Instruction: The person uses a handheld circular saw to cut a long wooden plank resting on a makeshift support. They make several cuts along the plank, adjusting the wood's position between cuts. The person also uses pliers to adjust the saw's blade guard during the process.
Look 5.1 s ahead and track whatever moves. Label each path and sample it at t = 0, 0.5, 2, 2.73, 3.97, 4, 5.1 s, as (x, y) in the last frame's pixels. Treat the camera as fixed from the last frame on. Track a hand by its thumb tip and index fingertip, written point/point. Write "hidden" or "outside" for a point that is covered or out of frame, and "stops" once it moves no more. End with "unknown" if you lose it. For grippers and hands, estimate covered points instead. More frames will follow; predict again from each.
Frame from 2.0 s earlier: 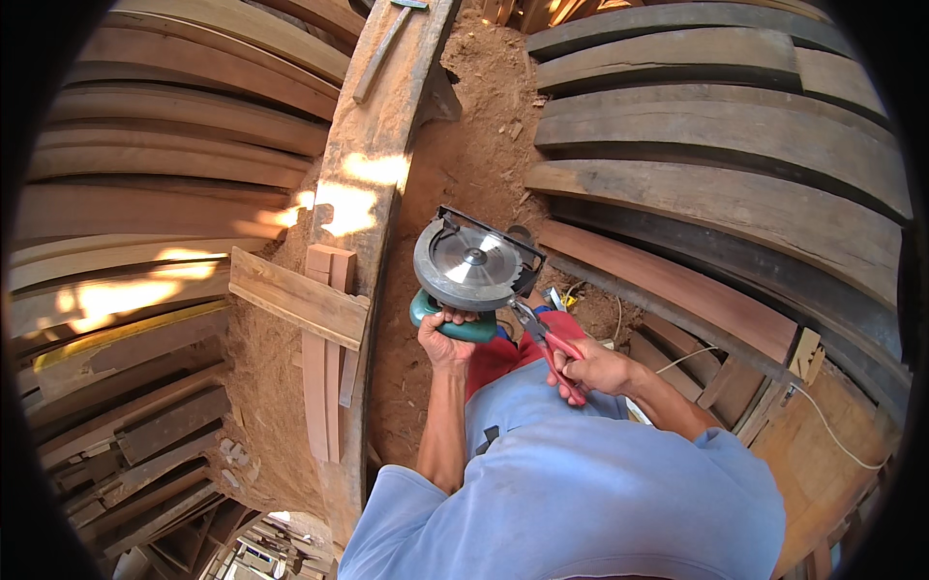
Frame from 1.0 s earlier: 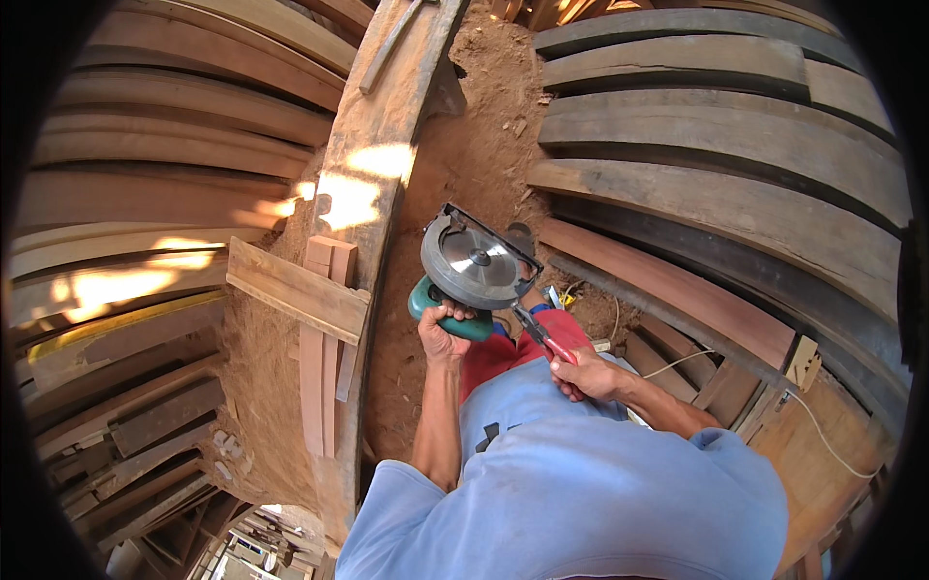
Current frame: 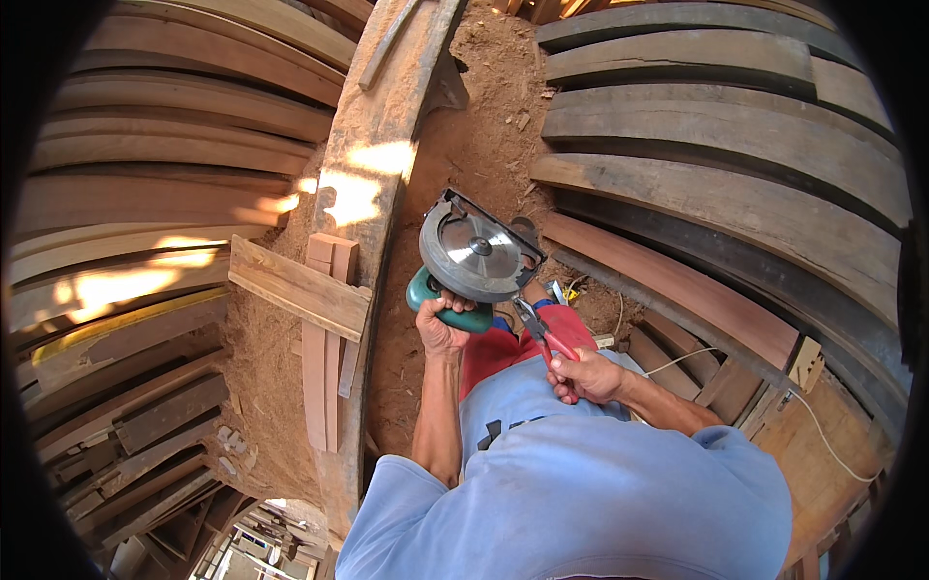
teal handheld circular saw: (472, 261) (471, 260) (456, 277) (457, 270) (431, 308) (433, 308) (465, 282)
red-handled pliers: (541, 335) (539, 334) (522, 330) (523, 332) (367, 157) stops
left hand: (437, 301)/(444, 305) (435, 300)/(443, 304) (430, 311)/(435, 315) (429, 309)/(434, 311) (428, 310)/(447, 299) (427, 312)/(445, 299) (379, 348)/(358, 322)
right hand: (551, 357)/(555, 374) (553, 356)/(552, 370) (539, 352)/(538, 362) (541, 352)/(542, 362) (431, 329)/(430, 305) (432, 328)/(432, 302) (465, 305)/(470, 287)

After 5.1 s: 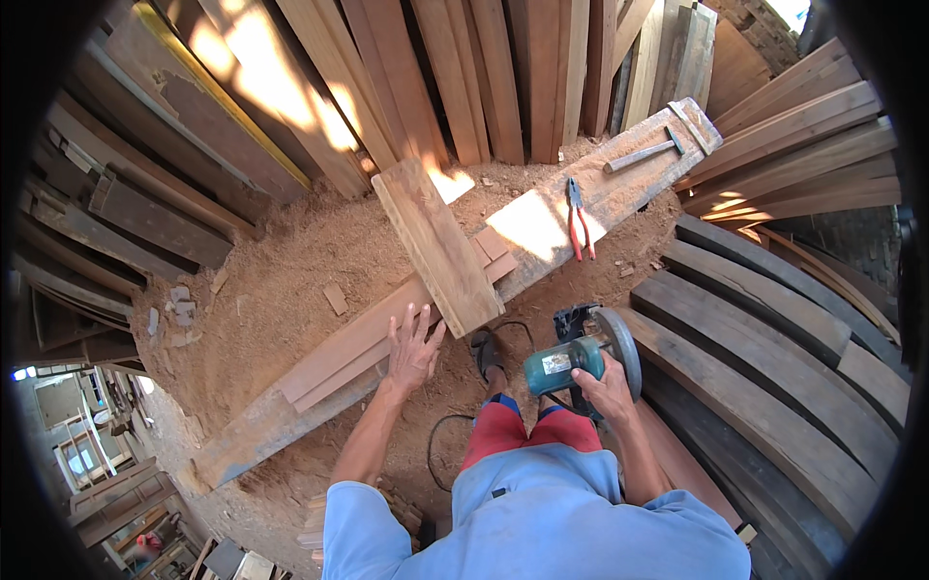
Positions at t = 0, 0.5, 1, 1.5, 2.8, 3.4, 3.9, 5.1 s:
teal handheld circular saw: (584, 357) (555, 319) (533, 316) (532, 313) (530, 310) (512, 312) (491, 308) (466, 285)
left hand: (432, 356)/(445, 321) (439, 344)/(448, 313) (439, 346)/(446, 318) (441, 345)/(421, 303) stops
right hand: (575, 374)/(579, 363) (551, 357)/(555, 335) (525, 351)/(528, 333) (528, 348)/(532, 332) (528, 342)/(533, 326) (513, 347)/(520, 330) (490, 343)/(496, 328) (460, 316)/(464, 301)

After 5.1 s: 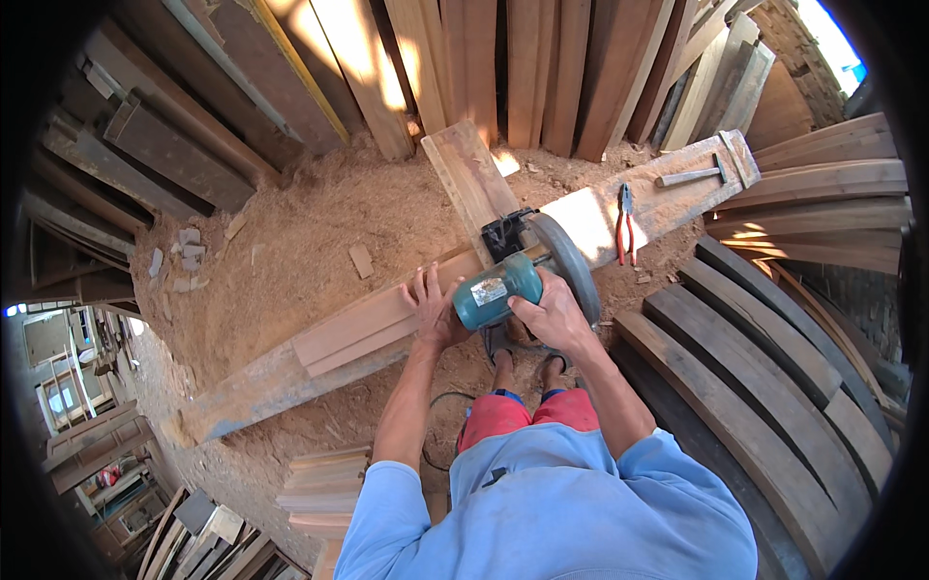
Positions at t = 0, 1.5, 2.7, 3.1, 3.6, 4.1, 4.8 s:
teal handheld circular saw: (524, 271) (597, 319) (572, 309) (538, 292) (527, 280) (522, 279) (524, 269)
right hand: (515, 301)/(518, 287) (591, 348)/(593, 334) (567, 343)/(568, 327) (531, 323)/(536, 307) (520, 314)/(523, 295) (516, 307)/(518, 291) (516, 299)/(521, 282)

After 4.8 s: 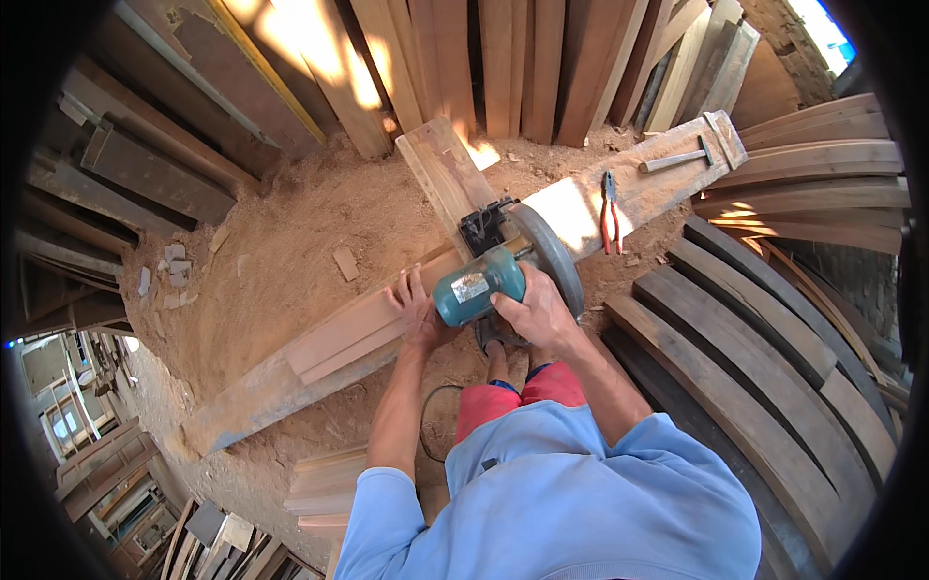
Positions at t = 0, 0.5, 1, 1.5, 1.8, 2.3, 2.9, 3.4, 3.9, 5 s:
teal handheld circular saw: (507, 268) (585, 317) (585, 314) (580, 309) (588, 313) (592, 309) (588, 308) (580, 307) (573, 307) (550, 297)
left hand: (462, 321)/(445, 278) (458, 327)/(443, 282) (455, 328)/(441, 282) (456, 328)/(449, 284) (457, 325)/(470, 291) (457, 326)/(470, 293) (459, 325)/(469, 294) (460, 326)/(469, 296) (461, 326)/(471, 295) (460, 325)/(445, 276)
right hand: (500, 299)/(504, 281) (580, 352)/(582, 336) (580, 350)/(582, 335) (575, 347)/(579, 333) (583, 349)/(587, 338) (589, 345)/(591, 333) (584, 344)/(585, 331) (577, 346)/(578, 328) (569, 346)/(570, 331) (549, 336)/(549, 318)

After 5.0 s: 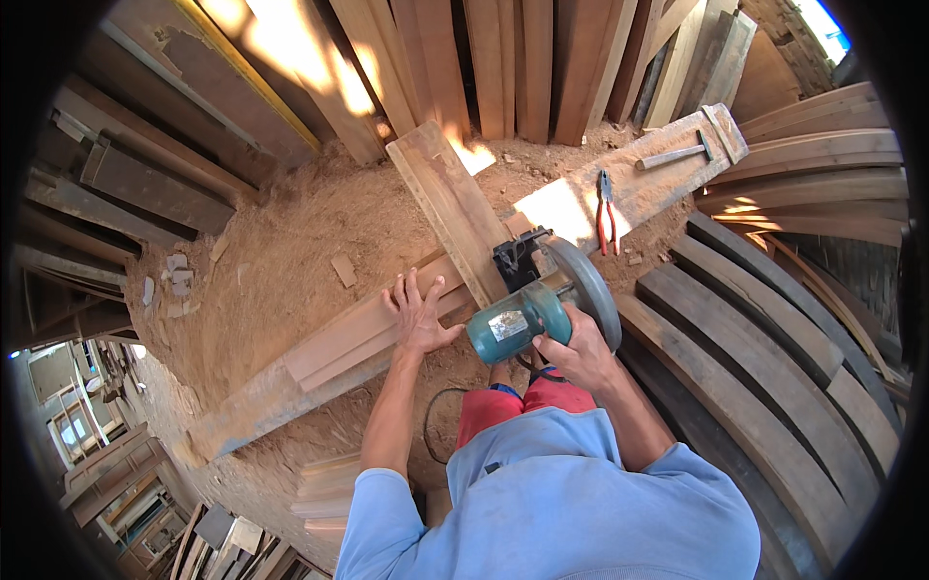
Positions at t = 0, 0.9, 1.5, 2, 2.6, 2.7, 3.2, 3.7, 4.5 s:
teal handheld circular saw: (541, 302) (505, 286) (495, 278) (484, 260) (473, 244) (472, 238) (457, 216) (565, 249) (626, 296)
right hand: (540, 342)/(541, 324) (500, 324)/(501, 305) (488, 313)/(490, 296) (476, 290)/(481, 276) (462, 268)/(470, 256) (460, 265)/(467, 253) (442, 236)/(452, 228) (564, 277)/(565, 253) (629, 312)/(627, 305)

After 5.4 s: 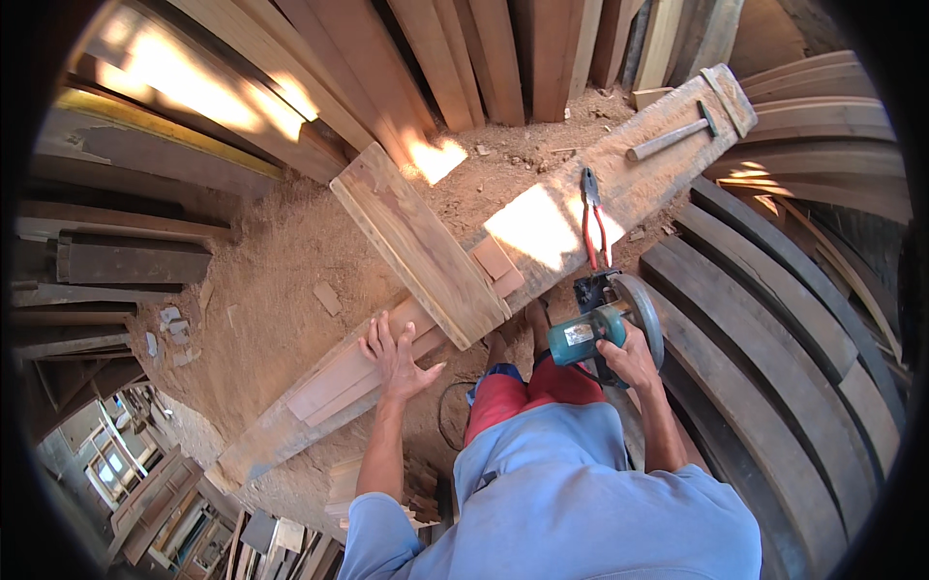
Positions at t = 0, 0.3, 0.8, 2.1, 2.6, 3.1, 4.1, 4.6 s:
teal handheld circular saw: (605, 325) (596, 353) (592, 368) (570, 380) (587, 369) (590, 360) (590, 354) (600, 350)
short wooden guide board: (420, 246) (420, 246) (319, 308) (264, 418) stops
long reddish wooden plank: (399, 336) (399, 336) (399, 336) (390, 329) (396, 334) (402, 338) (426, 312) (426, 312)
left hand: (438, 367)/(412, 326) (434, 359)/(413, 317) (323, 380)/(323, 377) (405, 350)/(377, 304) (398, 351)/(373, 314) (413, 364)/(388, 319) (428, 337)/(407, 296) (423, 341)/(404, 300)
right hand: (602, 345)/(601, 335) (590, 370)/(591, 358) (587, 383)/(591, 370) (563, 390)/(566, 387) (582, 380)/(585, 375) (585, 374)/(585, 365) (583, 368)/(586, 359) (595, 363)/(598, 356)

